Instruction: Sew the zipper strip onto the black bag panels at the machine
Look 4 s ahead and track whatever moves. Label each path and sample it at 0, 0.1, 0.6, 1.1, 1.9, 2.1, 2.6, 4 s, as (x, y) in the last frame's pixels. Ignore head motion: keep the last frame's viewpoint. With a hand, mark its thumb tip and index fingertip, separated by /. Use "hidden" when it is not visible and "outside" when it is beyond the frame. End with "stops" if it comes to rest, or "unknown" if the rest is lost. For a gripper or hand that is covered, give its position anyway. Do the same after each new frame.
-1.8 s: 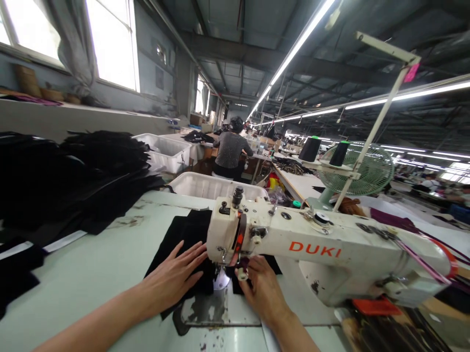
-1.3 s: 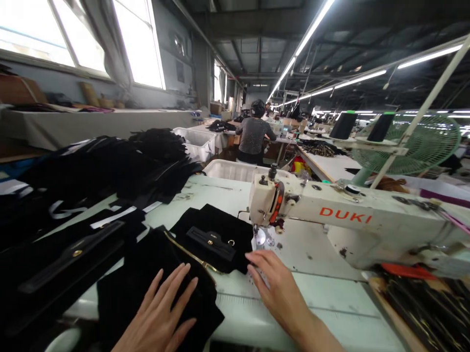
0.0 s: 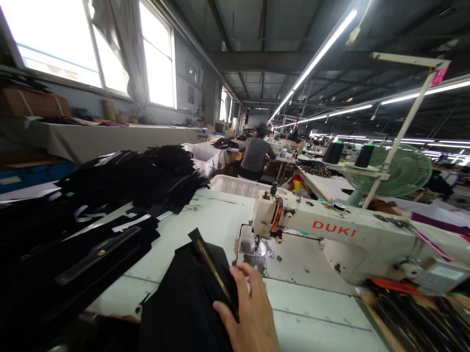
black bag panels with gold zipper: (192, 293) (193, 292) (235, 293) (245, 328) (245, 350) (242, 349) (239, 351) outside
right hand: (221, 296)/(230, 269) (223, 294)/(228, 277) (267, 298)/(259, 308) outside/(264, 347) (258, 338)/(255, 340) (266, 332)/(255, 329) (267, 333)/(249, 320) (255, 348)/(248, 331)

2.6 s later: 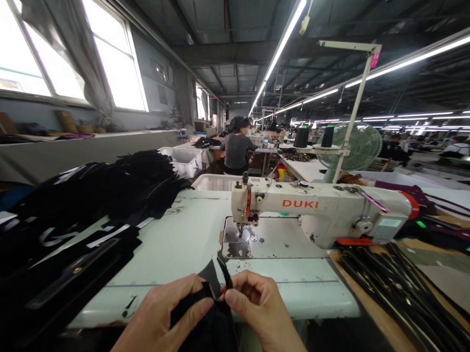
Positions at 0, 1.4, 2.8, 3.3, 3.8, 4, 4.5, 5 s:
black bag panels with gold zipper: (209, 318) (209, 330) (196, 307) (203, 303) (201, 303) (204, 306) (190, 306) (178, 304)
right hand: (225, 296)/(220, 293) (219, 311)/(219, 303) (213, 342)/(232, 324) (213, 345)/(233, 319) (205, 350)/(235, 319) (210, 334)/(244, 313) (213, 339)/(235, 320) (199, 338)/(227, 332)

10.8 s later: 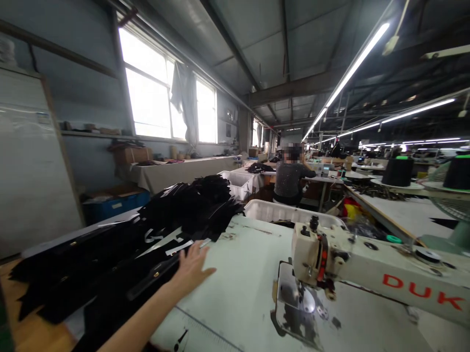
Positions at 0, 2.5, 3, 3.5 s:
black bag panel with leather strip and white label: (147, 283) hidden hidden (260, 327)

